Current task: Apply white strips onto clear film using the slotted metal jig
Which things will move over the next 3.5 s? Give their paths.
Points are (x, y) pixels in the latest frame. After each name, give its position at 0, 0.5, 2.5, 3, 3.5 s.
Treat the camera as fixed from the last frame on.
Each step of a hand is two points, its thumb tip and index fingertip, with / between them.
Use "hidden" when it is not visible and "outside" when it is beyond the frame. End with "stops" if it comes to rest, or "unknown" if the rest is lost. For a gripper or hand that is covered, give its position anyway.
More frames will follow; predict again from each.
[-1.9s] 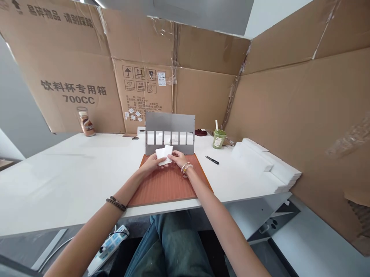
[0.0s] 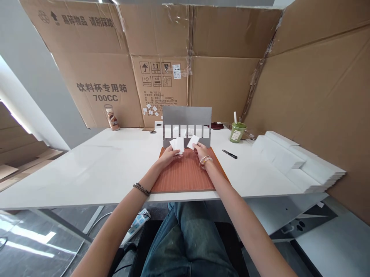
bunch of white strips: (179, 145) (182, 145) (210, 179) (209, 182) (208, 188)
right hand: (190, 143)/(190, 142) (187, 144)/(187, 143) (212, 184)/(205, 188) (209, 186)/(201, 186) (210, 192)/(202, 193)

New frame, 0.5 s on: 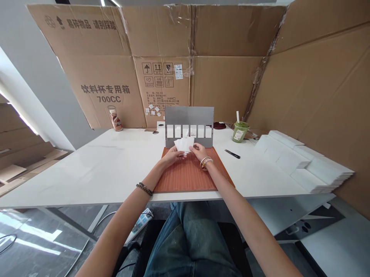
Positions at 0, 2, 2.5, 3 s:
bunch of white strips: (184, 145) (213, 178) (212, 181) (211, 187)
right hand: (190, 144)/(190, 142) (215, 184)/(208, 187) (212, 186)/(204, 185) (213, 192)/(205, 192)

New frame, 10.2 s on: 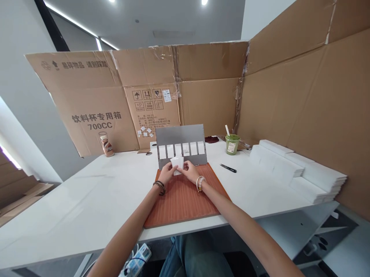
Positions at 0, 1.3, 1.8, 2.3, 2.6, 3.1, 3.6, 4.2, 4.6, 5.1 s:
bunch of white strips: (177, 164) (168, 166) (172, 166) (182, 165) (183, 166) (181, 165) (182, 167) stops
right hand: (178, 166)/(181, 166) (186, 165)/(186, 165) (185, 163)/(185, 164) (183, 162)/(184, 160) (183, 162)/(183, 160) (184, 163)/(184, 163) (186, 165)/(187, 164) (187, 166)/(187, 165) (186, 167)/(187, 170) (187, 167)/(188, 169)

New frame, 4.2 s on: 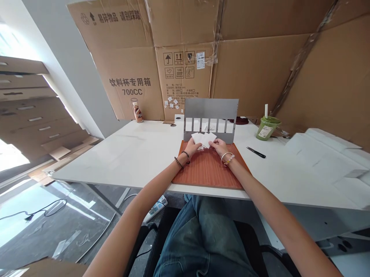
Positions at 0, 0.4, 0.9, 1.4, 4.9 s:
left hand: (203, 139)/(203, 138) (204, 140)/(203, 138) (205, 140)/(204, 137) (205, 143)/(204, 138) outside
right hand: (210, 138)/(210, 138) (209, 139)/(210, 142) (210, 140)/(210, 142) (211, 137)/(214, 139) outside

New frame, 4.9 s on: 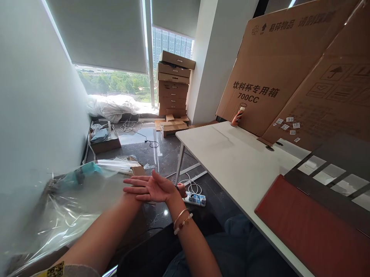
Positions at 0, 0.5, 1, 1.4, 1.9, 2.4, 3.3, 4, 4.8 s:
bunch of white strips: hidden hidden (283, 147) (331, 180) (343, 192) (344, 196) (341, 198) (342, 200) (343, 201)
right hand: (158, 164)/(141, 176) (191, 200)/(186, 196) (346, 211)/(336, 199) outside/(366, 197) (356, 203)/(357, 205) (351, 206)/(359, 210) (349, 208)/(357, 211) (348, 208)/(358, 212) (350, 211)/(358, 213)

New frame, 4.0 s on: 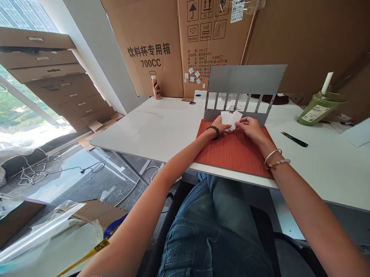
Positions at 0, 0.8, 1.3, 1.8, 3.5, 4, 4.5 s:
bunch of white strips: (231, 120) (231, 121) (231, 123) (229, 120) (225, 112) (221, 110) (216, 109)
left hand: (232, 126)/(228, 119) (232, 128)/(227, 123) (233, 129)/(227, 124) (233, 126)/(229, 120) (232, 114)/(226, 112) unknown
right hand: (235, 124)/(239, 123) (235, 125)/(238, 123) (234, 124)/(238, 124) (233, 121)/(237, 122) (236, 110)/(240, 111) (131, 148)/(126, 156) (125, 130)/(137, 108)

